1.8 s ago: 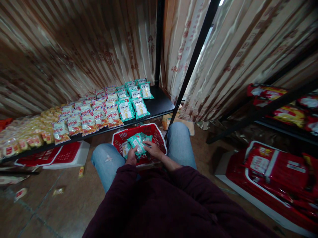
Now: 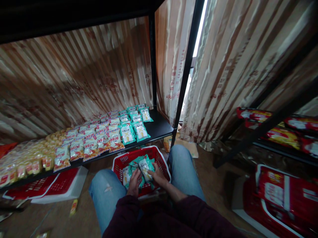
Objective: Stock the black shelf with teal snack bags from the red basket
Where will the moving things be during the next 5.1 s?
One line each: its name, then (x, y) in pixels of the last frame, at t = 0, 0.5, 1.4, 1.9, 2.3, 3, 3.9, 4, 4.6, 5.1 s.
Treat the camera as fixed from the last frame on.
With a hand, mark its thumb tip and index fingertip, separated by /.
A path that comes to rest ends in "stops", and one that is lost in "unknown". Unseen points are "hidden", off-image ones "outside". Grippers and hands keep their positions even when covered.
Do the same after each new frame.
teal snack bag: (147, 167) (142, 169) (144, 174) (143, 174) (145, 173) (144, 170) (145, 161) (146, 160) (153, 153) (159, 146)
left hand: (139, 171)/(139, 169) (143, 171)/(140, 167) (136, 168)/(136, 169) (133, 169)/(134, 170) (137, 168)/(140, 169) (143, 170)/(144, 169) (144, 167)/(142, 166) (145, 166)/(142, 164) (153, 161)/(148, 157) (158, 152)/(153, 152)
right hand: (148, 171)/(147, 164) (145, 167)/(143, 168) (146, 167)/(147, 172) (146, 168)/(147, 174) (148, 165)/(148, 171) (149, 164)/(148, 170) (150, 162)/(149, 159) (152, 160)/(150, 157) (160, 154)/(157, 150) (165, 149)/(163, 146)

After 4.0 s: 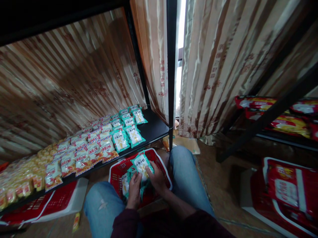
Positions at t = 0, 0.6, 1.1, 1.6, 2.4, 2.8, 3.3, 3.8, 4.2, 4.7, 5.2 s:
teal snack bag: (143, 166) (149, 158) (154, 150) (153, 137) (151, 129) (148, 124) (147, 122) (144, 119) stops
left hand: (141, 173)/(139, 171) (148, 169)/(145, 163) (153, 158)/(149, 157) (153, 146)/(149, 145) (151, 141)/(147, 135) (151, 136)/(147, 131) (151, 135)/(147, 129) (150, 133)/(147, 127) stops
right hand: (148, 166)/(146, 162) (156, 159)/(153, 154) (160, 153)/(160, 149) (160, 140)/(160, 135) (157, 129)/(156, 126) (154, 125)/(154, 122) (152, 122)/(152, 120) (150, 119)/(149, 117) (148, 120)/(148, 116) stops

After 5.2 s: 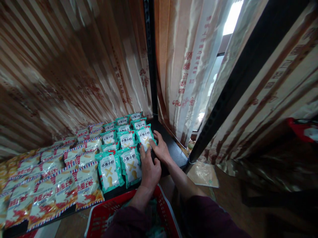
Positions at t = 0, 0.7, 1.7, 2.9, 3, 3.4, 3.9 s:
left hand: (155, 160)/(150, 147) (152, 158)/(146, 145) (144, 168)/(142, 153) (141, 169)/(136, 154) stops
right hand: (151, 140)/(153, 131) (145, 137)/(146, 130) (146, 137)/(147, 128) (136, 141)/(133, 136) (142, 138)/(139, 132) (149, 136)/(150, 130) (146, 138)/(148, 129)

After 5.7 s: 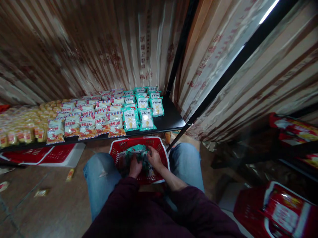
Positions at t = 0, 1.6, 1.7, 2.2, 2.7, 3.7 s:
teal snack bag: (140, 155) (141, 154) (138, 154) (137, 159) (137, 161) (138, 163)
left hand: (139, 161)/(138, 152) (140, 161)/(136, 154) (141, 161)/(137, 155) (137, 159)/(136, 159) (134, 159)/(135, 158) (131, 157)/(134, 158)
right hand: (149, 153)/(148, 146) (145, 160)/(142, 156) (145, 160)/(142, 156) (146, 163)/(142, 158) (146, 164)/(142, 160) (142, 164)/(142, 157)

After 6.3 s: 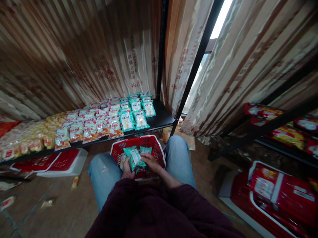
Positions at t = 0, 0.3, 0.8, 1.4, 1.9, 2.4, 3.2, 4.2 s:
teal snack bag: (135, 158) (136, 159) (140, 157) (139, 155) (139, 154) (146, 145) (153, 130) (155, 115)
left hand: (131, 156)/(134, 155) (134, 156)/(136, 154) (136, 157)/(136, 152) (139, 157)/(137, 156) (142, 156)/(137, 153) (146, 148)/(142, 144) (154, 132)/(149, 129) (157, 125)/(153, 118)
right hand: (141, 159)/(139, 156) (139, 162)/(138, 157) (139, 160)/(139, 160) (144, 158)/(142, 154) (143, 153)/(142, 151) (151, 144)/(148, 145) (159, 132)/(159, 127) (160, 114)/(161, 110)

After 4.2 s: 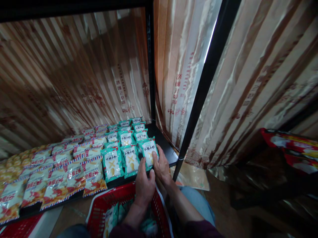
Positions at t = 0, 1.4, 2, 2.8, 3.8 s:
left hand: (153, 171)/(146, 158) (140, 169)/(138, 158) (135, 167)/(135, 156) (134, 168)/(136, 157) (142, 172)/(144, 160)
right hand: (155, 152)/(156, 144) (147, 151)/(153, 141) (147, 152)/(151, 141) (144, 153)/(151, 142) (147, 152)/(151, 143)

